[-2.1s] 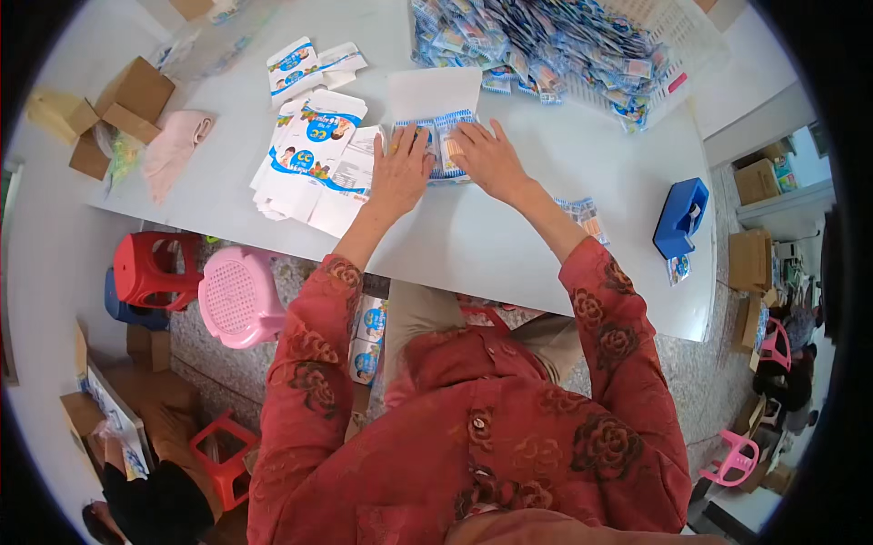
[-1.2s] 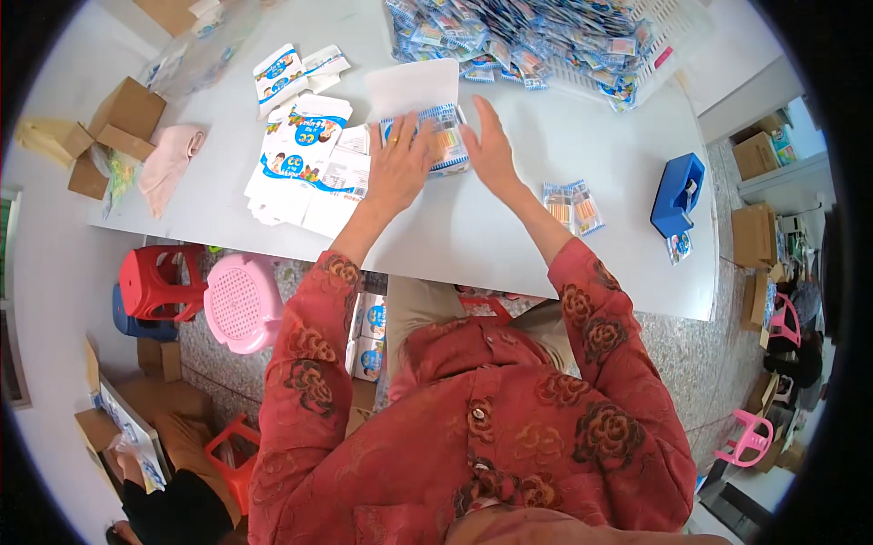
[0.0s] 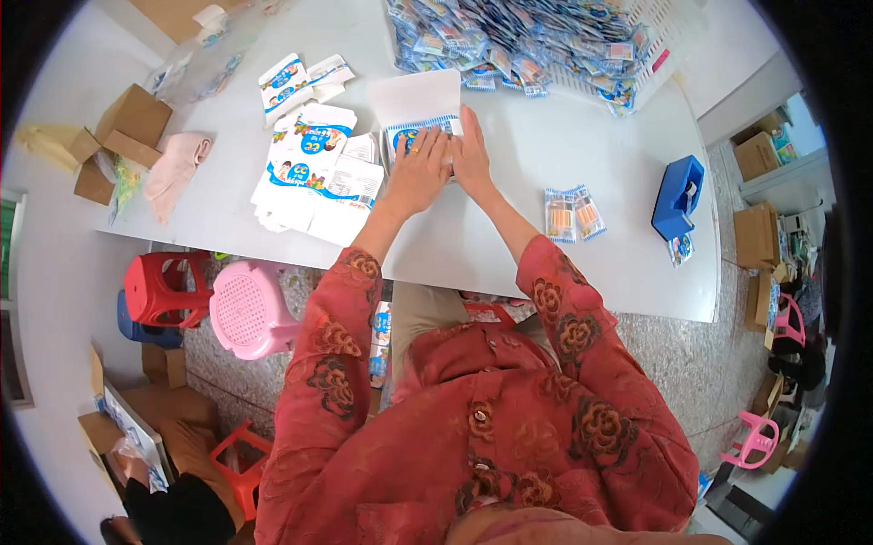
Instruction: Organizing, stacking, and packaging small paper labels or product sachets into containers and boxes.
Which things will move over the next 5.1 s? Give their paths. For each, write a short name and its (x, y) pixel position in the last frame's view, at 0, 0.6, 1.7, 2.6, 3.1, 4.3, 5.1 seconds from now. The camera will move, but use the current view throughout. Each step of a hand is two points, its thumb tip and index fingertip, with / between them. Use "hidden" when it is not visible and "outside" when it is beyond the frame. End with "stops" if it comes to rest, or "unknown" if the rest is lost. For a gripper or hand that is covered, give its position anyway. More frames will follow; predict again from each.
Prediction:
left hand: (444, 166)/(442, 135) (436, 167)/(427, 133) (382, 149)/(381, 144) (393, 154)/(389, 141) (429, 188)/(414, 148) (427, 189)/(427, 148) (408, 199)/(405, 171)
right hand: (453, 137)/(463, 109) (437, 154)/(422, 124) (410, 181)/(392, 159) (417, 168)/(403, 150) (425, 166)/(415, 141) (452, 89)/(465, 52) (451, 147)/(427, 133)

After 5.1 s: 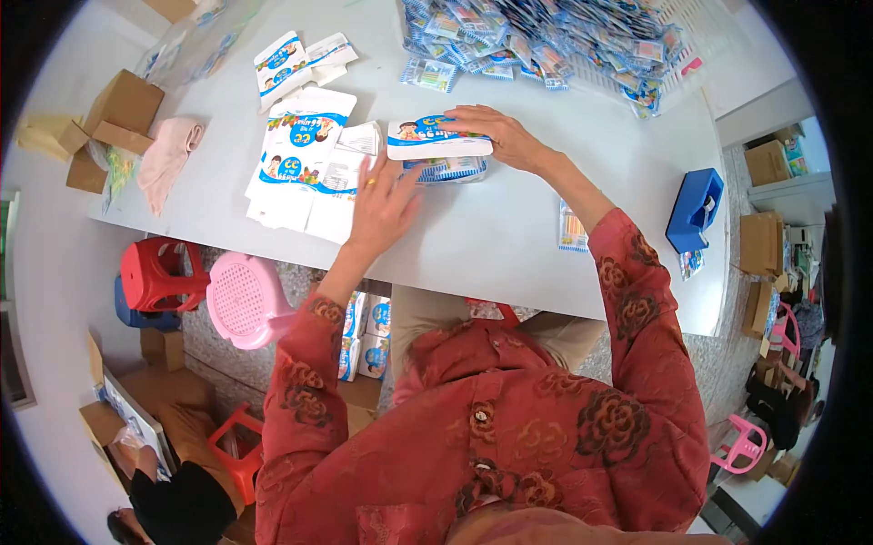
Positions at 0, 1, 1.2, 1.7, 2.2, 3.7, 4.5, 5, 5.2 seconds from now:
white and blue printed box of sachets: (441, 147) (439, 148) (442, 148) (439, 147) (442, 157) (453, 183) (462, 183) stops
left hand: (416, 197)/(414, 168) (418, 137)/(413, 114) (423, 147)/(419, 130) (424, 161)/(422, 118) (434, 193)/(423, 126) (440, 208)/(436, 145) (457, 209)/(449, 149) (462, 207)/(456, 148) (462, 201)/(456, 145)
right hand: (465, 143)/(440, 126) (463, 140)/(452, 113) (467, 145)/(459, 127) (467, 167)/(461, 149) (467, 180)/(441, 132) (456, 196)/(477, 145) (502, 207)/(497, 183) (496, 195)/(492, 169) (495, 195)/(491, 170)

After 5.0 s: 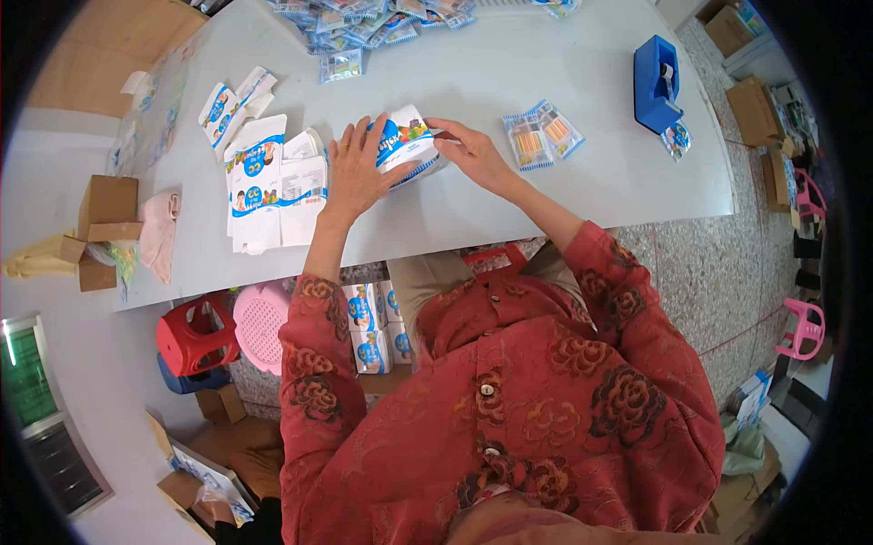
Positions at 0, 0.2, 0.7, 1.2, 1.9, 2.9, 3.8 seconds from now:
white and blue printed box of sachets: (402, 146) (401, 146) (398, 146) (401, 147) (401, 150) (395, 151) (382, 158)
left hand: (411, 168)/(383, 118) (406, 162)/(381, 115) (405, 156)/(383, 115) (409, 174)/(386, 122) (406, 179)/(384, 127) (403, 174)/(369, 130) (365, 191)/(354, 155)
right hand: (436, 144)/(426, 122) (436, 144)/(425, 124) (429, 155)/(421, 134) (435, 160)/(420, 127) (423, 162)/(390, 121) (414, 167)/(370, 124) (416, 165)/(382, 145)

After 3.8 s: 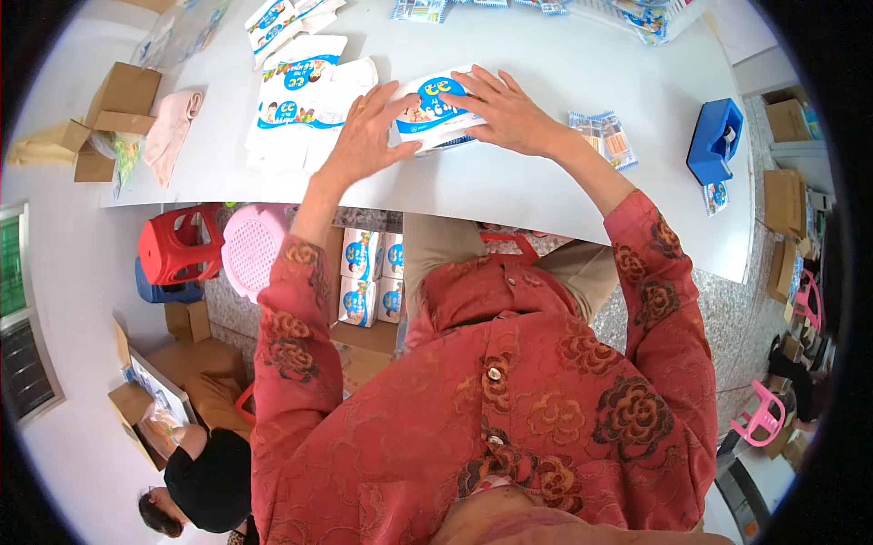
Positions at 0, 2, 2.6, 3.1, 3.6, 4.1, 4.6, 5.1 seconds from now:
strip of clear tape: hidden hidden hidden (729, 144) (716, 150) (719, 161) (718, 164) (706, 176)
left hand: (410, 138)/(412, 98) (439, 159)/(432, 106) (440, 149)/(438, 107) (449, 139)/(437, 99) stops
right hand: (469, 128)/(442, 98) (462, 144)/(444, 94) (468, 137)/(449, 119) (708, 143)/(724, 138) (714, 153)/(709, 157) (713, 172)/(706, 171) (711, 176)/(704, 172) (701, 190)/(698, 186)

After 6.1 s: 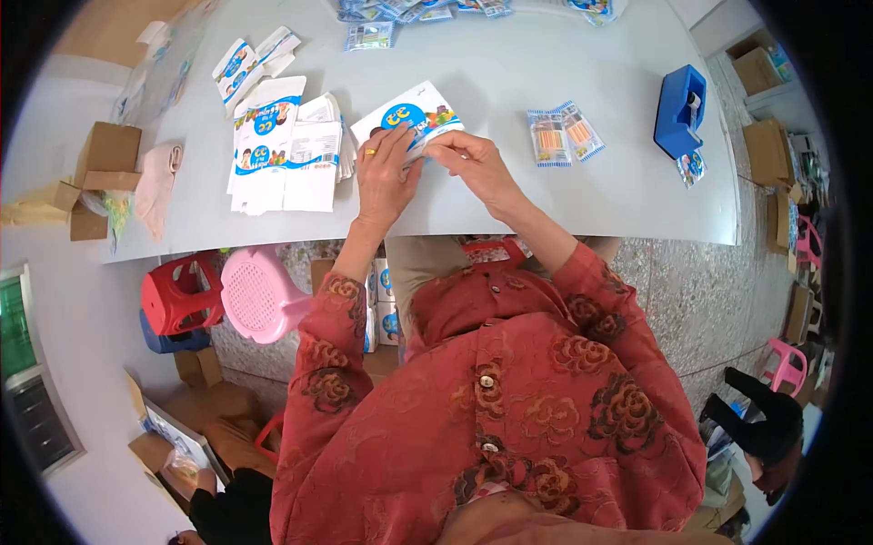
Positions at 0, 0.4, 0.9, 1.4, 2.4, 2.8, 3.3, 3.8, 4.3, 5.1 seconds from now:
white and blue printed box of sachets: (406, 125) (403, 129) (405, 128) (410, 128) (336, 249) (379, 333) (392, 323) (395, 320) (394, 324) (385, 327)
left hand: (412, 163)/(409, 134) (412, 162)/(404, 125) (422, 165)/(420, 139) (426, 147)/(409, 113) (364, 263)/(308, 220) (385, 336)/(354, 312) (407, 329)/(369, 308) (412, 332)/(377, 306) (402, 317)/(395, 304) (273, 210)/(256, 179)
right hand: (434, 151)/(426, 154) (432, 157)/(428, 161) (435, 160)/(431, 164) (440, 167)/(438, 165) (468, 161)/(461, 155) (466, 165)/(459, 162) (472, 166)/(466, 163) (473, 172)/(466, 168) (468, 180)/(461, 177) (461, 190)/(453, 186)

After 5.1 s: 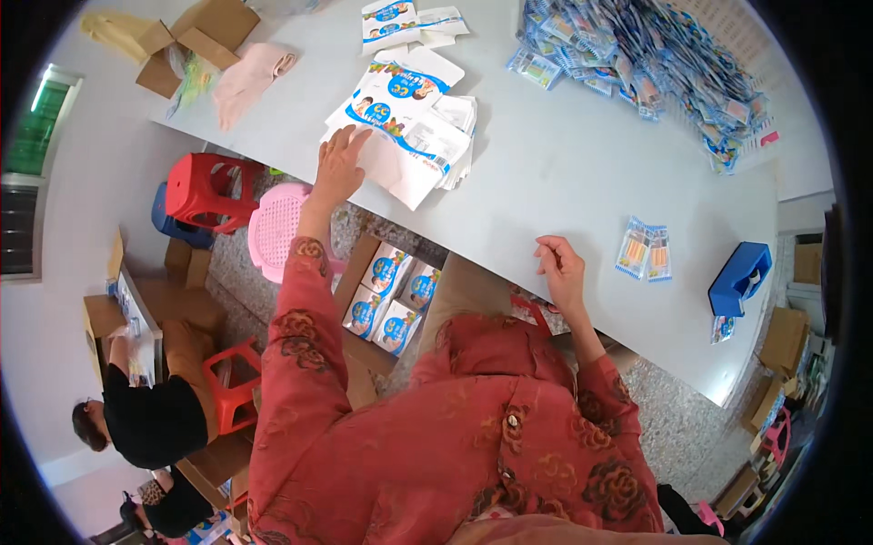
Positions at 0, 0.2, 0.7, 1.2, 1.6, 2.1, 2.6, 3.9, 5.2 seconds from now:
white and blue folding box blank: (398, 129) (397, 131) (407, 132) (407, 126) (401, 129) (402, 122) (579, 159) (639, 216) (571, 206)
left hand: (359, 167)/(361, 130) (353, 174)/(365, 139) (357, 160)/(364, 135) (345, 143)/(337, 148) (357, 148)/(359, 154) (369, 130)/(367, 136) (526, 164)/(535, 149) (596, 229)/(604, 219) (595, 165)/(601, 163)
right hand: (543, 250)/(537, 243) (544, 249)/(537, 242) (548, 248)/(541, 241) (505, 235)/(504, 216) (480, 237)/(473, 223) (479, 246)/(471, 234) (558, 205)/(558, 169) (609, 258)/(610, 244) (537, 219)/(539, 221)

